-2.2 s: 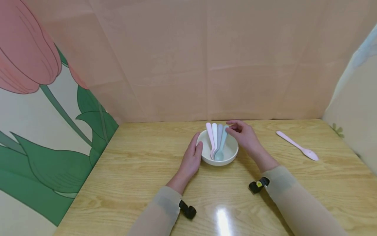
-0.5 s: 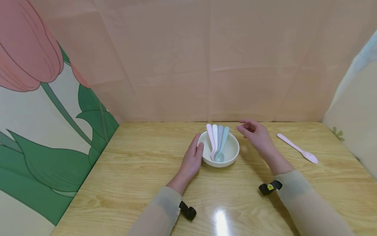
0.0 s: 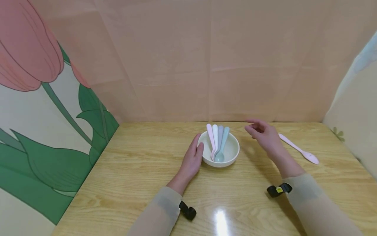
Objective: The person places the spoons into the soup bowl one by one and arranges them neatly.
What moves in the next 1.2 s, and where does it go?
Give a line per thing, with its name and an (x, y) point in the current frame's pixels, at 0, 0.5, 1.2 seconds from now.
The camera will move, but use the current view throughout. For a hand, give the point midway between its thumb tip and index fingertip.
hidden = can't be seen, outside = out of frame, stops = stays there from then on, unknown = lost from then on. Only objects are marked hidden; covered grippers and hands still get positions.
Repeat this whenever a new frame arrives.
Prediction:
right hand: (253, 123) (264, 124) (281, 120)

